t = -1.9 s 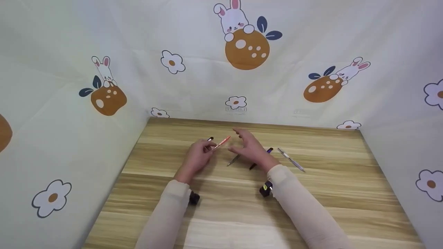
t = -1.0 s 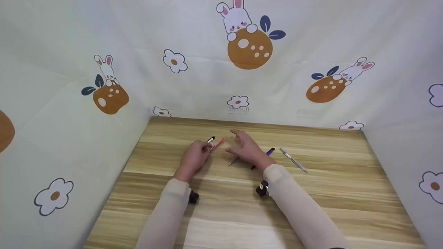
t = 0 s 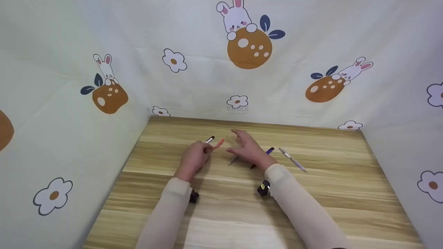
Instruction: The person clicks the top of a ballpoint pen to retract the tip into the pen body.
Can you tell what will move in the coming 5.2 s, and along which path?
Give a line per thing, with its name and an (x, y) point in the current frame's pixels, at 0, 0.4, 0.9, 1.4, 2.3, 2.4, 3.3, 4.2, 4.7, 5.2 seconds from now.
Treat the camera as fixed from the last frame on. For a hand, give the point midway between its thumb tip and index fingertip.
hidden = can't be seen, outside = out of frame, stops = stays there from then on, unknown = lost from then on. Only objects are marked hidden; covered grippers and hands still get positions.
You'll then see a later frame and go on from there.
light blue ballpoint pen: (235, 158) (235, 158) (235, 158) (235, 158) (235, 158) (235, 158) (242, 153) (245, 149) (249, 146) (253, 147)
left hand: (209, 154) (208, 153) (216, 151) (223, 152) (236, 157) (236, 157) (236, 157) (239, 153) (243, 152) (248, 154)
right hand: (227, 142) (229, 142) (237, 144) (245, 145) (250, 147) (250, 147) (251, 148) (254, 141) (257, 137) (256, 134)

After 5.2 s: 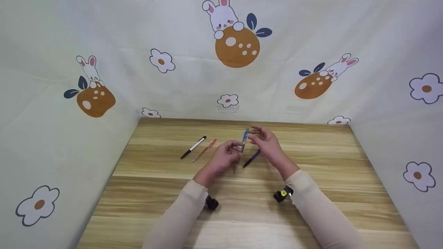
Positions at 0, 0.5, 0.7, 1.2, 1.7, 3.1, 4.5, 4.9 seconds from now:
left hand: (240, 153) (242, 156) (243, 156) (243, 156) (243, 155) (242, 155) (237, 154) (231, 154)

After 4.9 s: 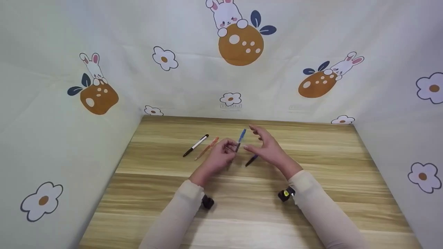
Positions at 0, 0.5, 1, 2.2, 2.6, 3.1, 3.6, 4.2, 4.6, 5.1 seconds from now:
light blue ballpoint pen: (238, 145) (234, 147) (230, 148) (222, 151) stops
left hand: (233, 153) (230, 153) (225, 152) (217, 153) (217, 153) (215, 154) (215, 155) (216, 155) (216, 153) (226, 152)
right hand: (244, 138) (242, 138) (241, 139) (235, 140) (235, 141) (231, 142) (230, 143) (232, 143) (238, 143) (247, 144)

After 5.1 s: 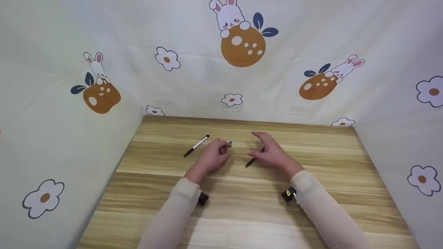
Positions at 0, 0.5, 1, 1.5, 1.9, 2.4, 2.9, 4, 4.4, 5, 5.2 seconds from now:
purple and black ballpoint pen: (257, 156) (257, 156) (257, 156) (257, 156) (257, 156) (258, 155) (258, 155) (263, 148) stops
left hand: (227, 153) (239, 157) (245, 157) (251, 159) (252, 159) (253, 159) (252, 161) (257, 155) (259, 155) stops
right hand: (248, 145) (255, 147) (262, 149) (265, 149) (265, 150) (266, 150) (266, 150) (270, 139) (268, 135) stops

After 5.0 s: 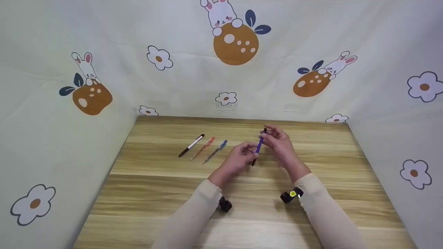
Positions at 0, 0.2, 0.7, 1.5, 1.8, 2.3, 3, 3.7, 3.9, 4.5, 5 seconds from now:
purple and black ballpoint pen: (259, 147) (259, 147) (258, 147) (258, 147) (257, 147) (257, 146) (256, 146) (250, 146) (248, 147) (241, 147) (236, 150)
left hand: (256, 153) (256, 153) (255, 154) (255, 153) (254, 153) (254, 153) (254, 153) (247, 152) (245, 152) (237, 153) (231, 155)
right hand: (261, 132) (259, 133) (256, 133) (255, 133) (255, 133) (254, 132) (254, 132) (254, 132) (255, 133) (253, 136) (252, 138)

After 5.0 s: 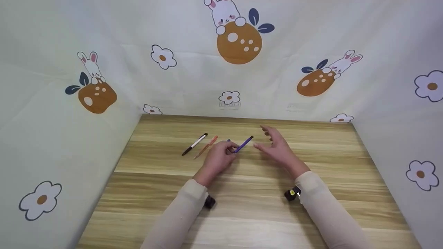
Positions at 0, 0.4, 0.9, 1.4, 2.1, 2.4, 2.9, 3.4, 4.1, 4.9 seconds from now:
purple and black ballpoint pen: (239, 149) (235, 150) (231, 151) stops
left hand: (234, 154) (231, 154) (227, 155) (225, 155) (225, 157) (225, 157) (225, 158) (225, 157) (230, 151) (239, 148)
right hand: (255, 137) (252, 138) (247, 139) (245, 139) (245, 138) (245, 138) (245, 139) (247, 139) (253, 142) (259, 145)

